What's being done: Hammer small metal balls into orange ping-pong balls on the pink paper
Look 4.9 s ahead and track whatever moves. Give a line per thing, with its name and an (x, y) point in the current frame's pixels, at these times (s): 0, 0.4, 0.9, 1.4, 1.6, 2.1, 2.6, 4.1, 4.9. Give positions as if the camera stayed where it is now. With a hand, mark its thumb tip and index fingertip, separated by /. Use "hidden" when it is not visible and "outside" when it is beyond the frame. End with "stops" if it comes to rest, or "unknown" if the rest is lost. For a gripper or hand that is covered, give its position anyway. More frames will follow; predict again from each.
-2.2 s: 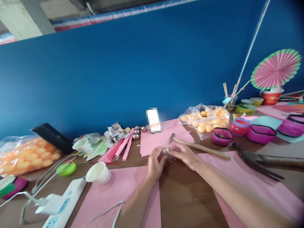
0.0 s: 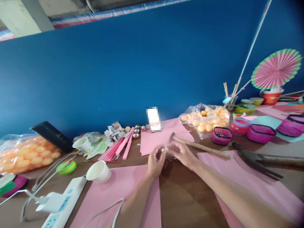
orange ping-pong ball with metal studs: (164, 149) (163, 149) (162, 149) (157, 148) (155, 147) stops
small hammer with light wooden handle: (196, 145) (196, 145) (196, 145) (196, 145) (197, 144) (188, 147) (182, 149) (183, 150) (182, 152)
left hand: (165, 151)/(165, 145) (165, 152)/(164, 144) (165, 151)/(163, 145) (160, 148)/(157, 141) (160, 148)/(156, 141) (157, 147)/(152, 141) stops
right hand: (168, 151)/(168, 149) (168, 153)/(164, 146) (168, 152)/(164, 144) (186, 142)/(186, 142) (188, 140)/(187, 140) (178, 145)/(177, 144) (176, 147)/(171, 140) (177, 147)/(170, 140) (176, 149)/(168, 141)

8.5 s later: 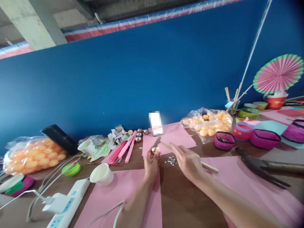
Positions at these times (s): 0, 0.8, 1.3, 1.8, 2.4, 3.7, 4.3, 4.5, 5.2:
orange ping-pong ball with metal studs: (155, 151) (155, 150) (156, 151) (156, 149) (155, 149) (157, 152) (160, 153) stops
small hammer with light wooden handle: (183, 155) (184, 153) (183, 153) (184, 153) (189, 148) (196, 151) stops
left hand: (158, 151)/(156, 146) (158, 151)/(153, 145) (157, 151)/(153, 145) (155, 150)/(155, 145) (155, 150)/(152, 144) (160, 151)/(158, 149) (164, 154)/(161, 150) stops
right hand: (177, 153)/(170, 144) (177, 152)/(171, 144) (177, 152)/(171, 143) (178, 151)/(171, 143) (181, 147)/(175, 140) (175, 154)/(170, 156) (175, 153)/(174, 154) stops

